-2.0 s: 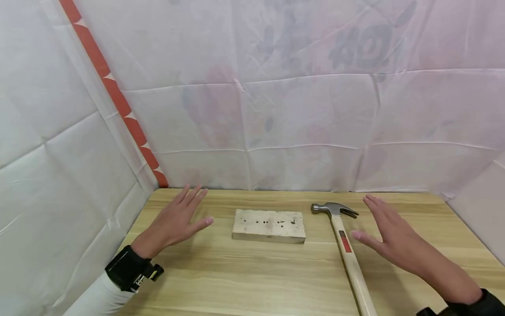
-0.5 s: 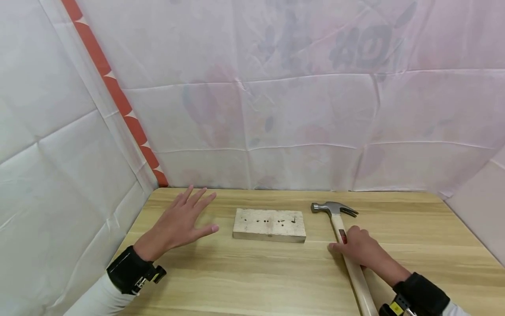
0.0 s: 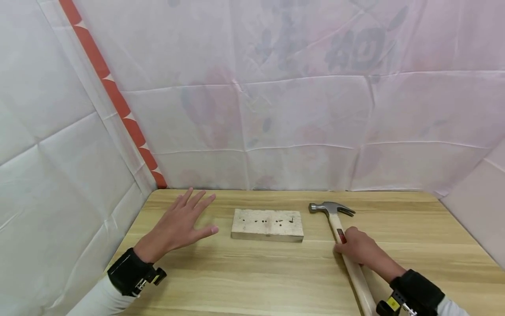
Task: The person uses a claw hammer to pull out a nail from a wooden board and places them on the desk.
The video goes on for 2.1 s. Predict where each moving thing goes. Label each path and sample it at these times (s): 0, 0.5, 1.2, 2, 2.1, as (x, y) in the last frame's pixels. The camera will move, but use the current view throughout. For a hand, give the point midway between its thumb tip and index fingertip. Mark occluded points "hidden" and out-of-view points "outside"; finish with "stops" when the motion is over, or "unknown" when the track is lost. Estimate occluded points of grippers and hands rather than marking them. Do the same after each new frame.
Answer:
claw hammer with wooden handle: (347, 254) (355, 247) (369, 238) (383, 229) (383, 230)
left hand: (221, 215) (220, 216) (221, 213) (233, 210) (234, 211)
right hand: (353, 250) (359, 244) (364, 241) (367, 227) (366, 228)

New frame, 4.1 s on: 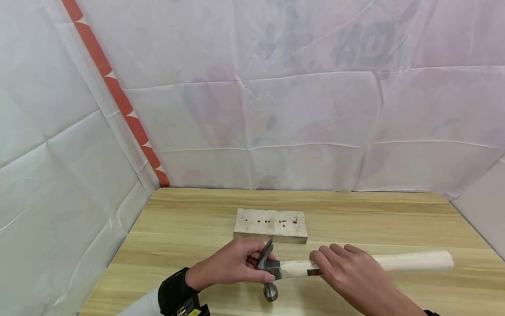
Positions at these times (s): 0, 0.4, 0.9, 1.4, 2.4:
claw hammer with wooden handle: (343, 266) (341, 265) (340, 263) (336, 248) (340, 245)
left hand: (282, 276) (282, 275) (281, 272) (279, 262) (278, 259)
right hand: (327, 268) (326, 268) (313, 278) (312, 311) (318, 256)

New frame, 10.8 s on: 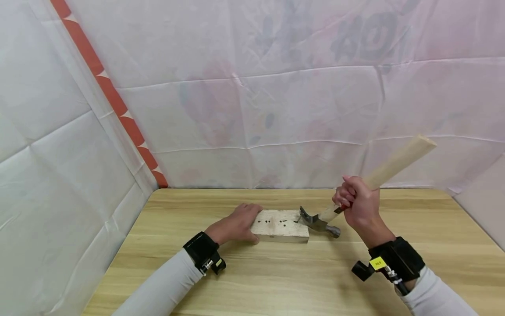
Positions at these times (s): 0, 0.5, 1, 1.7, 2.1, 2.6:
claw hammer with wooden handle: (360, 190) (364, 193) (370, 195) (376, 197) (377, 196) (374, 193)
right hand: (364, 185) (368, 187) (379, 190) (387, 193) (386, 191) (384, 187)

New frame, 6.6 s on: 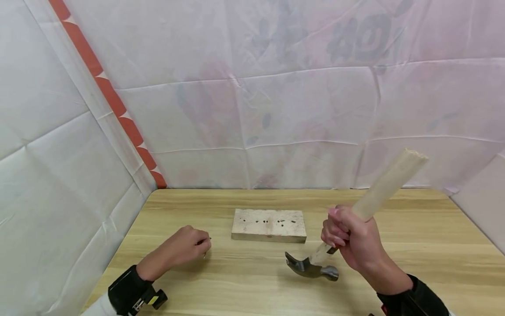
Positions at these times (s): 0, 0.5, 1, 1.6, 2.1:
claw hammer with wooden handle: (351, 225) (351, 226) (347, 227) (346, 227) (340, 227)
left hand: (210, 249) (198, 271) (195, 276) (199, 272) (248, 258)

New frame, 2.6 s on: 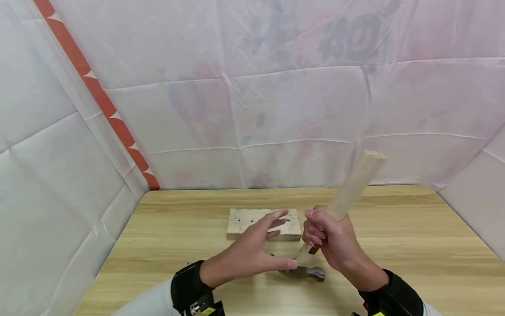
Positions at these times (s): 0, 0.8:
left hand: (300, 236) (330, 249)

